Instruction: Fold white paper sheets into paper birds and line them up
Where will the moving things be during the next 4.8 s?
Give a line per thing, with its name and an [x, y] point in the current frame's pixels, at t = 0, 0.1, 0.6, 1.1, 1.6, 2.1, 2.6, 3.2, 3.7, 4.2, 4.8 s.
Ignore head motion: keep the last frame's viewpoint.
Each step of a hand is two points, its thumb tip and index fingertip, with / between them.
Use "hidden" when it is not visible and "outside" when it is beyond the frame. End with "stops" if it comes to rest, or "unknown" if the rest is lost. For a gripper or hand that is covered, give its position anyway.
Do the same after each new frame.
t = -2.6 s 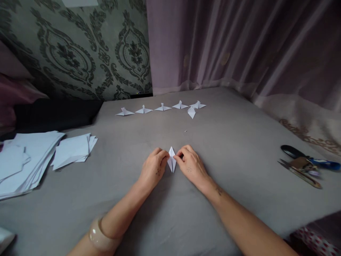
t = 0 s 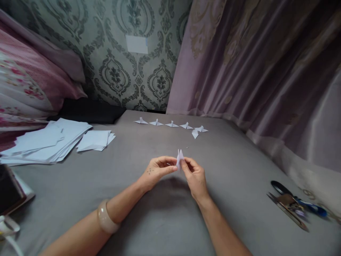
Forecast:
white folded paper bird: [180, 160] [180, 160] [179, 161] [176, 163] [175, 164] [175, 165] [173, 172] [176, 168] [176, 170] [176, 172] [177, 173]
right hand: [181, 161]/[178, 160] [182, 160]/[178, 159] [181, 161]/[178, 160] [174, 167]/[172, 164] [176, 164]/[175, 160] [178, 163]/[176, 164] [177, 165]/[176, 161] [182, 161]/[181, 159] [180, 162]/[178, 161] [179, 163]/[177, 163] [181, 163]/[181, 169]

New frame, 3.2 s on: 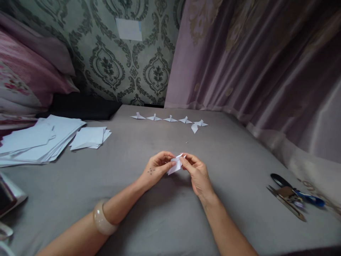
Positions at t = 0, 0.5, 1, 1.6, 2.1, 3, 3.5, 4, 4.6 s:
white folded paper bird: [175, 165] [175, 167] [176, 169] [176, 170] [172, 163] [173, 161] [173, 159] [173, 156] [171, 163]
left hand: [177, 163]/[175, 158] [177, 163]/[175, 164] [177, 164]/[175, 165] [179, 164]/[178, 163] [173, 158]/[171, 160] [176, 161]/[175, 162] [175, 162]/[176, 165] [166, 166]/[177, 159] [167, 162]/[168, 160]
right hand: [181, 158]/[180, 155] [179, 159]/[178, 157] [178, 160]/[177, 159] [180, 160]/[180, 166] [176, 160]/[174, 158] [177, 160]/[176, 163] [176, 161]/[176, 162] [178, 164]/[170, 163] [174, 166]/[174, 165]

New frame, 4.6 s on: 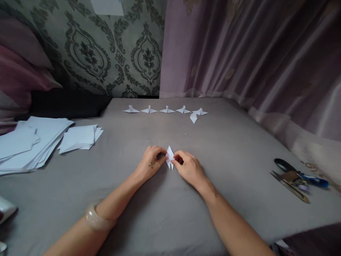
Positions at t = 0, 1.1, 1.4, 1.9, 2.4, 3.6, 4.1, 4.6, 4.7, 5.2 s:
left hand: [166, 157]/[167, 155] [168, 159]/[166, 154] [169, 160]/[166, 159] [169, 161]/[168, 154] [165, 163]/[178, 157] [167, 165]/[171, 162] [173, 151]/[169, 147] [165, 157]/[167, 156] stops
right hand: [174, 161]/[173, 160] [173, 160]/[172, 158] [173, 162]/[172, 152] [174, 160]/[173, 159] [182, 154]/[180, 152] [181, 156]/[179, 152] [175, 153]/[175, 153] [175, 155]/[173, 156] stops

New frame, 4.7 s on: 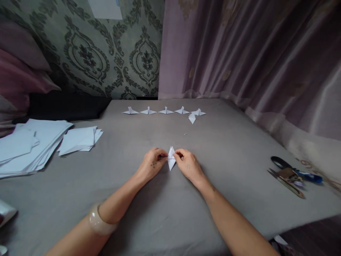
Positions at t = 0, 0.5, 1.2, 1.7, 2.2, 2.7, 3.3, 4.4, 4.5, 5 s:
left hand: [166, 158]/[168, 157] [166, 158]/[168, 156] [166, 157]/[169, 159] [166, 156]/[168, 159] [165, 156]/[167, 159] [165, 157]/[167, 155] [167, 169]/[171, 166] [165, 162]/[170, 161] [167, 159]/[169, 162] [166, 158]/[169, 159]
right hand: [175, 155]/[173, 155] [176, 156]/[174, 154] [176, 158]/[174, 159] [176, 157]/[176, 162] [175, 156]/[176, 161] [175, 158]/[177, 156] [178, 166]/[172, 161] [181, 164]/[172, 163] [183, 161]/[174, 161] [178, 159]/[175, 156]

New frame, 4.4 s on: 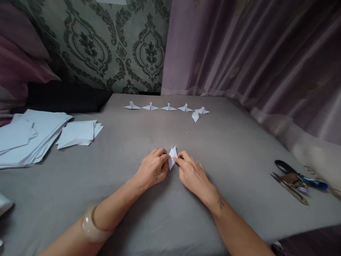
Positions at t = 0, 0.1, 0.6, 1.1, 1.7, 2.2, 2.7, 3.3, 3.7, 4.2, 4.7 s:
left hand: [166, 161]/[172, 160] [168, 158]/[170, 161] [168, 157]/[170, 158] [172, 156]/[173, 155] [173, 152]/[174, 151] [171, 154]/[170, 152] [165, 164]/[174, 161] [170, 160]/[172, 161] [170, 158]/[170, 161] [170, 158]/[169, 161] [170, 164]/[174, 164]
right hand: [183, 164]/[173, 162] [185, 161]/[175, 160] [179, 158]/[177, 155] [178, 157]/[178, 150] [183, 155]/[177, 152] [177, 159]/[177, 156] [182, 161]/[175, 157] [181, 160]/[176, 161] [179, 157]/[178, 160] [178, 157]/[178, 161] [178, 158]/[176, 158]

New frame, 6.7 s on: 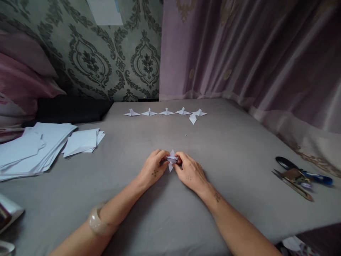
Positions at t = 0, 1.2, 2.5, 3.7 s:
right hand: [176, 164]/[175, 159] [174, 158]/[171, 160] [179, 159]/[175, 157] [173, 153]/[174, 158]

